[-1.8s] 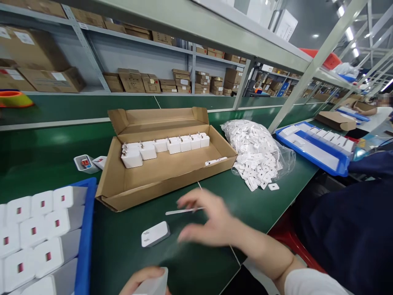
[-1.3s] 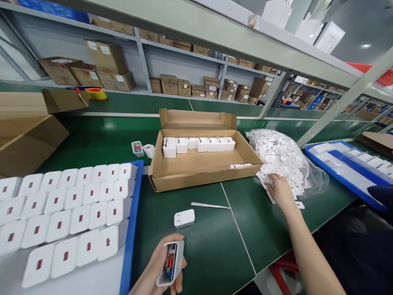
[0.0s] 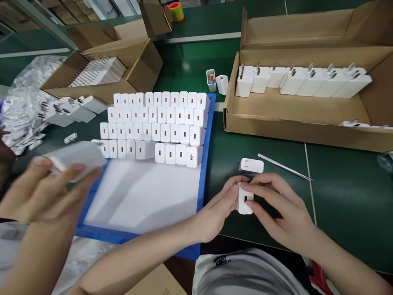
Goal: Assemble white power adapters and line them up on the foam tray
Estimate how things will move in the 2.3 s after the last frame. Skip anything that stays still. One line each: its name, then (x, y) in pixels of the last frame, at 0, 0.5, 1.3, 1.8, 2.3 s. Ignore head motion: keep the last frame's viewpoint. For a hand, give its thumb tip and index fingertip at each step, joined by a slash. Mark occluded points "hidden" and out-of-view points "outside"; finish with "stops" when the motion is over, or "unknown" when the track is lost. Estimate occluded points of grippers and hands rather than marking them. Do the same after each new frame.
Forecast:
white adapter end cap: (246, 200) (248, 201) (252, 205) (246, 201) (245, 202)
left hand: (239, 182)/(252, 184) (250, 202)/(252, 179) (254, 210)/(248, 180) (243, 192)/(244, 193) (243, 190)/(241, 195)
right hand: (253, 200)/(242, 189) (255, 191)/(249, 178) (256, 199)/(253, 189) (250, 199)/(245, 192) (250, 201)/(239, 190)

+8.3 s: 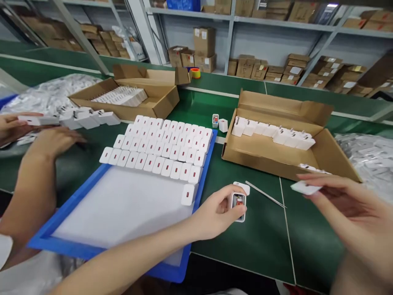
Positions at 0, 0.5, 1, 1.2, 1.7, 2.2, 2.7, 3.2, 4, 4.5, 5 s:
white power adapter: (238, 206) (235, 204) (238, 213) (238, 215) (240, 211) (241, 208) (244, 212) (243, 215) (244, 212) (240, 215) (193, 187)
white adapter end cap: (306, 188) (261, 197) (247, 212) (240, 214) (241, 212) (243, 210) (247, 216) (247, 220) (247, 216) (240, 218) (185, 191)
left hand: (251, 210)/(247, 201) (245, 205)/(243, 199) (237, 192)/(249, 207) (236, 194)/(249, 211) (249, 209)/(251, 205) (249, 219)/(247, 197) (253, 225)/(249, 200) (249, 223)/(249, 201) (247, 210)/(252, 197) (242, 206)/(252, 210) (181, 187)/(193, 169)
right hand: (300, 195)/(297, 191) (261, 195)/(264, 186) (247, 214)/(247, 200) (242, 214)/(242, 204) (244, 212)/(242, 206) (246, 203)/(244, 196) (251, 205)/(253, 205) (249, 207)/(249, 203) (250, 209)/(249, 203) (243, 218)/(247, 208) (269, 206)/(264, 193)

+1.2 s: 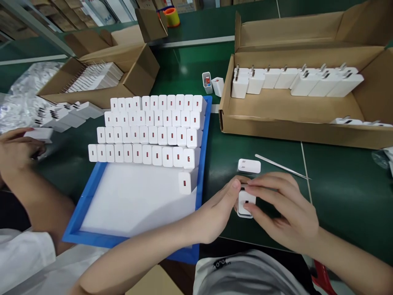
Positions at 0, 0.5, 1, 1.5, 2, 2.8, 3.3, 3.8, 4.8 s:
white power adapter: (245, 202) (247, 198) (248, 193) (252, 200) (251, 202) (252, 201) (246, 204) (164, 189) (174, 179)
white adapter end cap: (247, 202) (249, 199) (250, 196) (256, 205) (257, 209) (255, 206) (247, 209) (152, 198) hidden
left hand: (239, 178)/(259, 194) (258, 198)/(261, 186) (259, 207)/(256, 178) (264, 217)/(258, 183) (260, 213)/(259, 183) (254, 201)/(262, 179) (248, 194)/(263, 195) (134, 200)/(166, 159) (159, 186)/(161, 176)
right hand: (251, 201)/(247, 192) (252, 197)/(249, 193) (254, 189)/(251, 179) (260, 192)/(264, 190) (258, 194)/(259, 187) (259, 197)/(258, 188) (250, 208)/(256, 194) (288, 194)/(281, 175) (273, 195)/(268, 186)

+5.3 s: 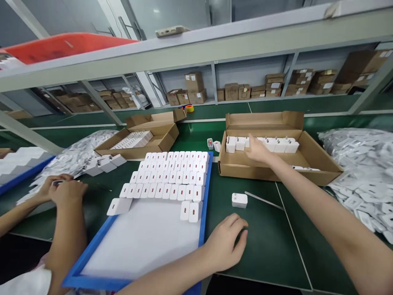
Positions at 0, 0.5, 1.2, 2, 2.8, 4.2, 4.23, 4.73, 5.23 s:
white power adapter: hidden hidden (251, 170) (255, 229) (241, 233) (237, 224) stops
white power adapter: hidden hidden (244, 167) (253, 203) stops
white adapter end cap: hidden hidden hidden hidden hidden hidden hidden (357, 206) (275, 217)
left hand: (246, 229)/(252, 227) (238, 230)/(245, 226) (230, 217)/(236, 216) (240, 227)/(242, 214) (241, 213)/(248, 225) (231, 207)/(247, 217) (231, 207)/(247, 217) (238, 216)/(249, 217) (231, 210)/(248, 215)
right hand: (245, 149)/(247, 139) (236, 143)/(238, 137) (251, 180)/(242, 160) (260, 235)/(263, 224) (347, 199)/(354, 195) (356, 203)/(360, 202) (356, 203)/(360, 202) (344, 205)/(349, 204) (280, 218)/(278, 201)

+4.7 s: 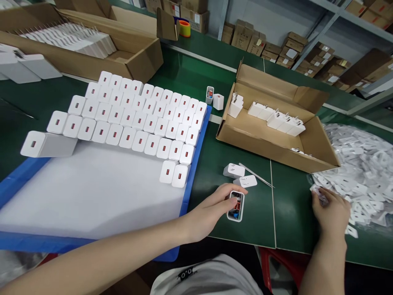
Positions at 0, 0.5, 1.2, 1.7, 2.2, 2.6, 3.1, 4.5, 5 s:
white power adapter: (236, 206) (235, 204) (236, 201) (237, 204) (248, 189) (243, 193) (242, 195) (239, 199) (238, 201)
white adapter end cap: (322, 195) (278, 203) (238, 202) (240, 210) (249, 201) (244, 201) (243, 197) (239, 202) (238, 204)
metal tweezers: (256, 175) (256, 175) (256, 175) (256, 175) (256, 175) (256, 175) (256, 175) (293, 205) (287, 196)
left hand: (237, 197)/(246, 196) (232, 188)/(243, 194) (244, 203)/(245, 195) (240, 220)/(239, 174) (243, 204)/(242, 178) (237, 198)/(242, 185) (239, 194)/(241, 187) (235, 194)/(241, 193) (233, 196)/(242, 196)
right hand: (314, 193)/(315, 192) (283, 204)/(289, 189) (243, 202)/(238, 197) (240, 205)/(238, 192) (256, 198)/(260, 184) (248, 202)/(248, 183) (250, 198)/(247, 190) (267, 210)/(275, 204) (266, 202)/(272, 200)

